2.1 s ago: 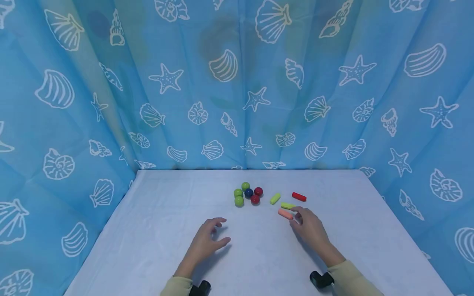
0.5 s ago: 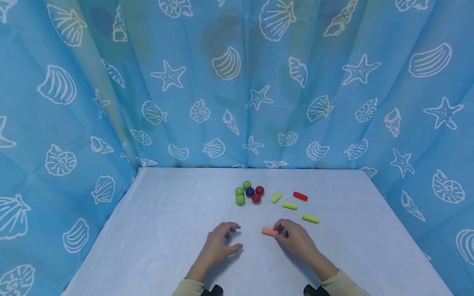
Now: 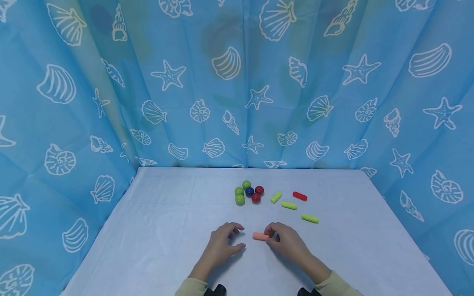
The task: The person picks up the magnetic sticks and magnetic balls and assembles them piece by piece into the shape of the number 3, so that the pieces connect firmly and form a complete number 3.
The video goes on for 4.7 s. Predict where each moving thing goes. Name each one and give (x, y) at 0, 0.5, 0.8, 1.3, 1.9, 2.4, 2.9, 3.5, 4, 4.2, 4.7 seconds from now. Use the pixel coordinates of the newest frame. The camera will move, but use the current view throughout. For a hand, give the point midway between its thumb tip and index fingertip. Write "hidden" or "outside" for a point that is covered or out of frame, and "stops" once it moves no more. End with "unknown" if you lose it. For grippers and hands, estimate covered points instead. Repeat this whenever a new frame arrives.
orange magnetic stick: (261, 237) (253, 240) (251, 240) stops
red magnetic ball: (256, 198) (256, 198) (256, 198) (256, 198) (256, 198) (256, 198) (256, 198) (255, 199) (256, 206) (258, 212) (261, 227)
right hand: (267, 234) (259, 237) (257, 238) (257, 237) (260, 230) (265, 213) (262, 199) (258, 197) (259, 204) (260, 209) (263, 225)

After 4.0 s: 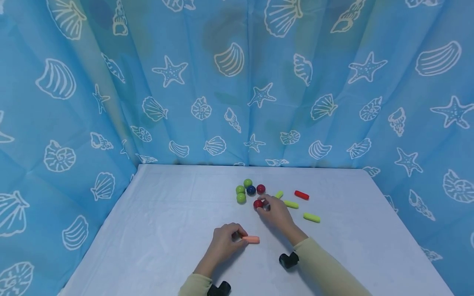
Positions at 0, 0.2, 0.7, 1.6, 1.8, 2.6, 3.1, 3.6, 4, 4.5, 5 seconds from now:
red magnetic ball: (258, 205) (260, 210) (263, 225) (265, 238) stops
left hand: (252, 235) (252, 235) (251, 235) (251, 235) (250, 235) (247, 224) (241, 212) (241, 202) (243, 197) stops
right hand: (261, 202) (262, 208) (265, 223) (266, 234) stops

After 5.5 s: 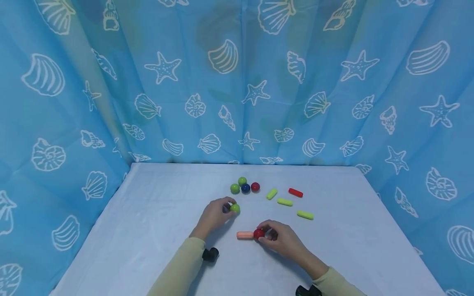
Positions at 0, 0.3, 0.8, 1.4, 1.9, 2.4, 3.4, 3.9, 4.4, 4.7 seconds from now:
green magnetic ball: (236, 209) (233, 215) (230, 227) (232, 232) (231, 232) (234, 233) hidden hidden hidden hidden
yellow-green magnetic stick: (285, 201) (285, 201) (285, 201) (285, 201) (285, 201) (285, 201) (285, 201) (284, 202) (280, 207) (271, 216)
left hand: (240, 207) (238, 212) (235, 224) (237, 229) (237, 229) (250, 227) (260, 229) stops
right hand: (261, 231) (261, 230) (261, 230) (261, 230) (262, 229) (262, 230) (270, 219) (286, 199) (280, 205) (272, 215)

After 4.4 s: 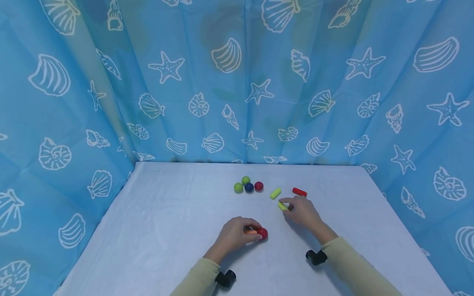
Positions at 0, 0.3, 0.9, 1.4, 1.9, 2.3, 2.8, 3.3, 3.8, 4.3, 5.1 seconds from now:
yellow-green magnetic stick: (284, 207) (275, 216) (270, 220) (262, 217) stops
red magnetic ball: (258, 187) (258, 187) (258, 187) (258, 187) (258, 187) (258, 187) (258, 187) (258, 187) (259, 189) (260, 199) (263, 208)
right hand: (284, 205) (275, 214) (270, 218) (265, 214) (264, 216) (266, 211) (267, 195) (265, 186) (260, 187) (261, 196) (265, 205)

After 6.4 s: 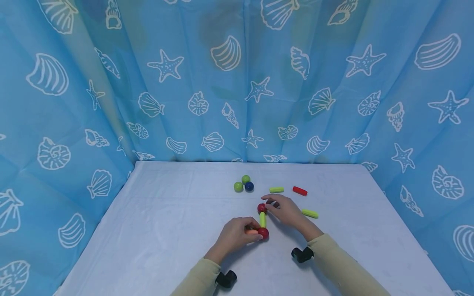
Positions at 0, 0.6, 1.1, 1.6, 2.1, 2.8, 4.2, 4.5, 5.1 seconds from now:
yellow-green magnetic stick: (277, 190) (277, 190) (276, 195) (276, 200) (272, 195) (267, 199) stops
right hand: (266, 201) (277, 189) (277, 194) (276, 200) (274, 194) (269, 196) (269, 188) (263, 186) (254, 185)

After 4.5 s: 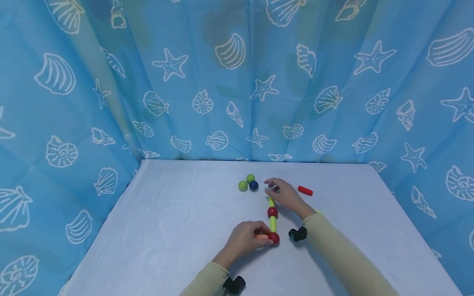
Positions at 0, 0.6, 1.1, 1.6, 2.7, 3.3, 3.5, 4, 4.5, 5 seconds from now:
dark blue magnetic ball: (253, 186) (253, 186) (258, 190) (265, 188) (271, 190) stops
right hand: (267, 185) (258, 184) (258, 188) (267, 185) (273, 188) (273, 187) (274, 186) (289, 188) (307, 200) (316, 212)

